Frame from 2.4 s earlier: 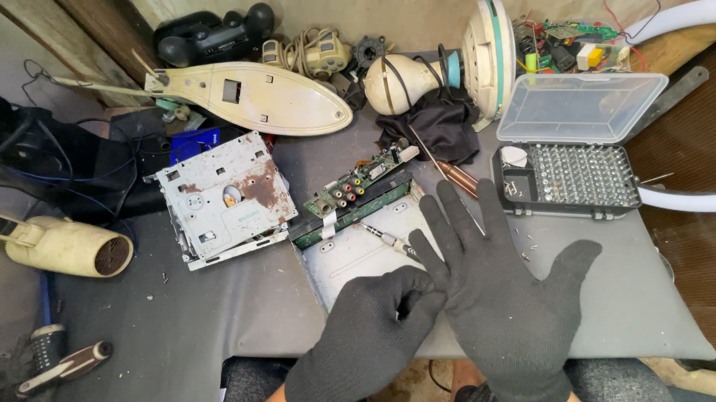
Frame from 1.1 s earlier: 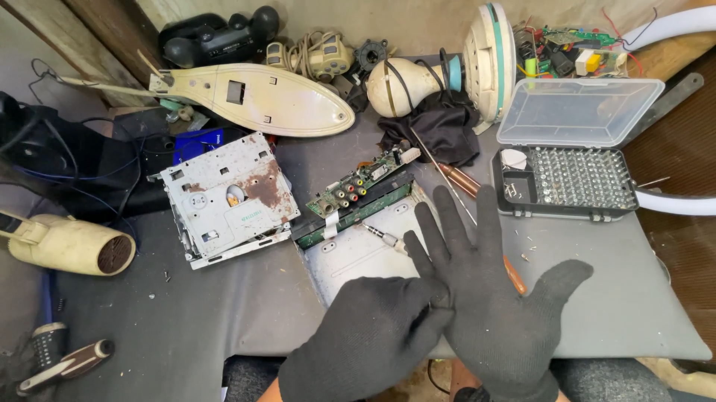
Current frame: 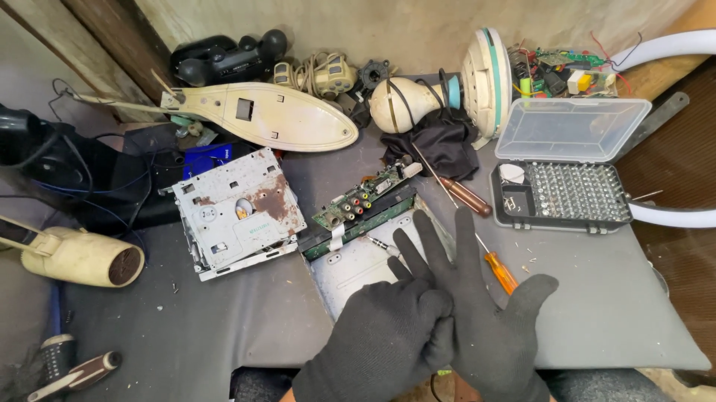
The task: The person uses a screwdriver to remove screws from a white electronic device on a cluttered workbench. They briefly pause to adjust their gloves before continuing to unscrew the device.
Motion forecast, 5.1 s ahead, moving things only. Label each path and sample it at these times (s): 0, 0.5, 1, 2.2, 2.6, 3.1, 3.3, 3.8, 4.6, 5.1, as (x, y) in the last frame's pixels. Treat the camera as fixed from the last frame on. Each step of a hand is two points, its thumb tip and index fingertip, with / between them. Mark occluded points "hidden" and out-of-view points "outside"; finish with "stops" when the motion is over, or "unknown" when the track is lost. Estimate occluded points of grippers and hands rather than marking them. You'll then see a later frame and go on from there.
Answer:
left hand: (450, 320)/(437, 320) (454, 311)/(443, 302) (453, 320)/(467, 291) (444, 307)/(446, 296) (453, 316)/(438, 300) (410, 280)/(408, 286) (414, 280)/(412, 281) (424, 288)/(422, 291) (393, 258)/(355, 278) (439, 288)/(432, 282)
right hand: (552, 280)/(456, 211) (556, 284)/(455, 212) (572, 288)/(479, 207) (454, 333)/(454, 216) (407, 286)/(425, 231) (414, 276)/(451, 213) (416, 277)/(453, 213) (432, 280)/(474, 209) (412, 266)/(491, 208) (439, 281)/(441, 210)

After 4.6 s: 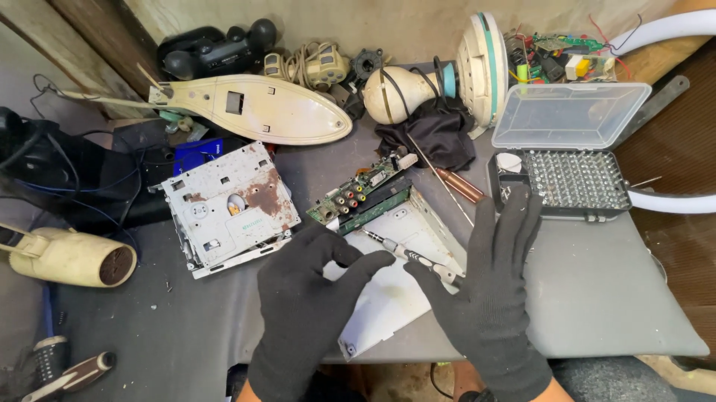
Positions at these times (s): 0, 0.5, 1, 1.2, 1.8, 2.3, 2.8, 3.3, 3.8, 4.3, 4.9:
left hand: (388, 252)/(350, 274) (435, 282)/(428, 276) (415, 291)/(438, 249) (405, 257)/(377, 198) (376, 245)/(357, 244) (426, 273)/(422, 263) (430, 279)/(427, 267) (431, 278)/(402, 288) (455, 302)/(431, 276) (469, 325)/(452, 267) (462, 319)/(462, 308)
right hand: (409, 260)/(487, 199) (436, 274)/(437, 202) (395, 299)/(397, 249) (378, 305)/(389, 261) (376, 298)/(385, 249) (561, 250)/(457, 195) (576, 239)/(462, 187) (557, 243)/(450, 198) (591, 267)/(470, 189) (617, 261)/(504, 182) (614, 257)/(515, 187)

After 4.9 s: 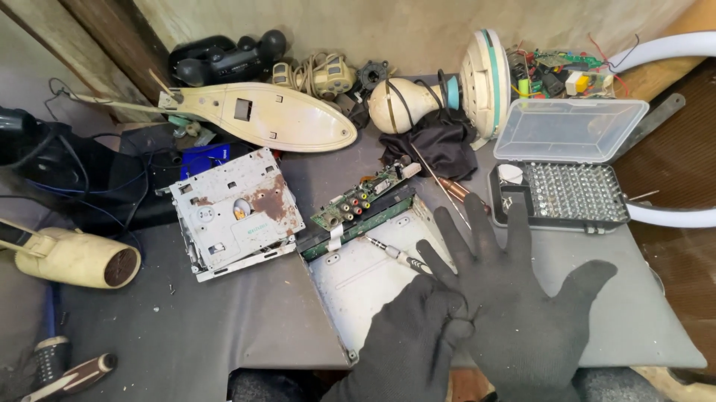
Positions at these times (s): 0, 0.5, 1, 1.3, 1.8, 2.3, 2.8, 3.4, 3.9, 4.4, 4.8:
left hand: (462, 326)/(463, 315) (463, 312)/(455, 303) (462, 327)/(459, 319) (477, 325)/(477, 312) (472, 344)/(480, 328) (486, 337)/(482, 314) (458, 347)/(464, 323) (460, 310)/(460, 310) (482, 330)/(468, 297) (473, 330)/(479, 320) (488, 349)/(491, 327)
right hand: (612, 267)/(517, 196) (607, 245)/(503, 188) (632, 280)/(536, 195) (618, 273)/(538, 185) (617, 281)/(525, 188) (612, 249)/(525, 190) (590, 227)/(496, 168) (587, 221)/(500, 169) (590, 233)/(502, 157) (579, 244)/(498, 167) (594, 227)/(501, 163)

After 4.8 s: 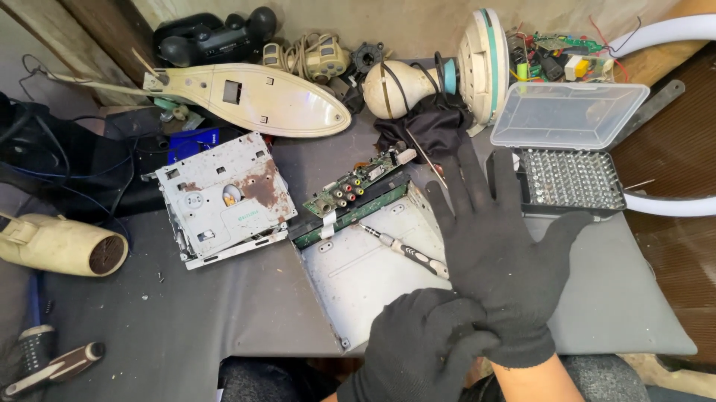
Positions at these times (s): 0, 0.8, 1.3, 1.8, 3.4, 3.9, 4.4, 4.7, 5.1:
left hand: (483, 337)/(487, 316) (480, 341)/(491, 331) (485, 332)/(486, 320) (488, 352)/(489, 324) unknown
right hand: (593, 214)/(500, 148) (602, 214)/(506, 149) (606, 214)/(524, 151) (601, 214)/(521, 149) (604, 214)/(534, 160) (609, 212)/(543, 161) (475, 186)/(445, 161) (398, 194)/(398, 171) (377, 200)/(379, 169)

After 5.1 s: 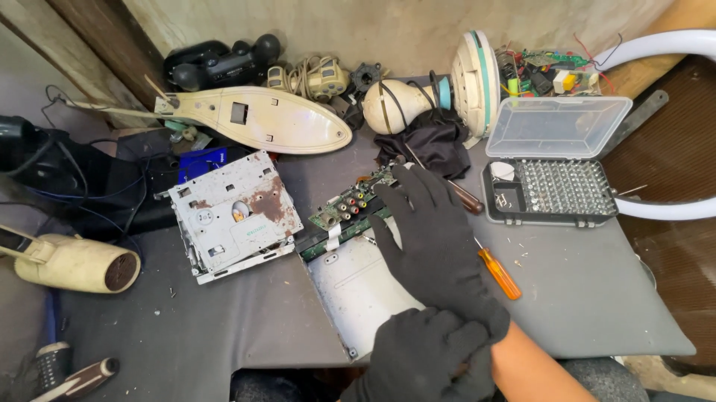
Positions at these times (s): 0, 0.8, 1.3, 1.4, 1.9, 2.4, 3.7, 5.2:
silver and black precision screwdriver: (411, 262) (411, 262) (411, 262) (411, 262) (411, 262) (411, 262) (411, 262) (396, 289)
left hand: (475, 353)/(488, 333) (486, 333)/(489, 295) (496, 345)/(483, 284) (480, 325)/(452, 254) (519, 383)/(503, 309) (461, 309)/(422, 236) (293, 215)/(316, 243) (276, 217)/(286, 204)
right hand: (376, 212)/(378, 183) (449, 197)/(419, 184) (442, 205)/(402, 201) (431, 217)/(404, 202) (433, 209)/(425, 185) (423, 236)/(410, 196) (389, 269)/(384, 244) (392, 271)/(359, 264)

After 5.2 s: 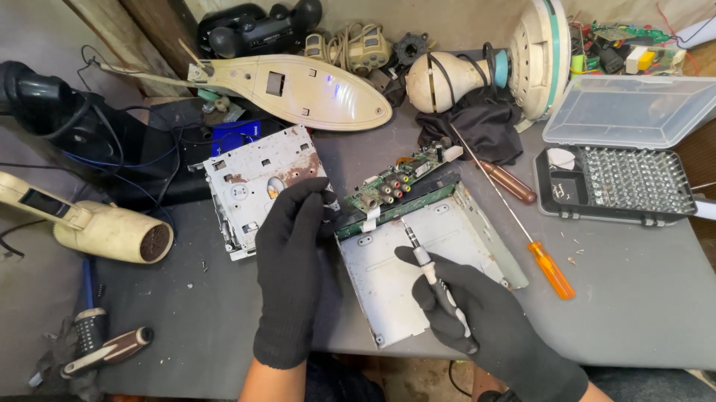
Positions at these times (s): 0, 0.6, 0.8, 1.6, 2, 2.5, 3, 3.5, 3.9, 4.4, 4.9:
silver and black precision screwdriver: (437, 285) (418, 280) (418, 279) (417, 279) (408, 267) (404, 261) (404, 261) (404, 264) (404, 261) (404, 262) (406, 271)
left hand: (316, 202)/(328, 189) (315, 201)/(329, 190) (319, 201)/(334, 191) (323, 210)/(333, 189) (324, 210)/(333, 189) (326, 211)/(333, 191) (325, 212)/(332, 190) (325, 214)/(332, 190) (327, 214)/(333, 191) (323, 215)/(329, 191) (368, 230)/(346, 195)
right hand: (438, 266)/(399, 256) (413, 286)/(396, 252) (417, 286)/(399, 250) (419, 293)/(395, 259) (417, 290)/(390, 251) (410, 284)/(383, 245) (400, 280)/(382, 243) (399, 278)/(382, 242) (400, 279)/(382, 241) (404, 276)/(384, 243) (402, 284)/(382, 252)

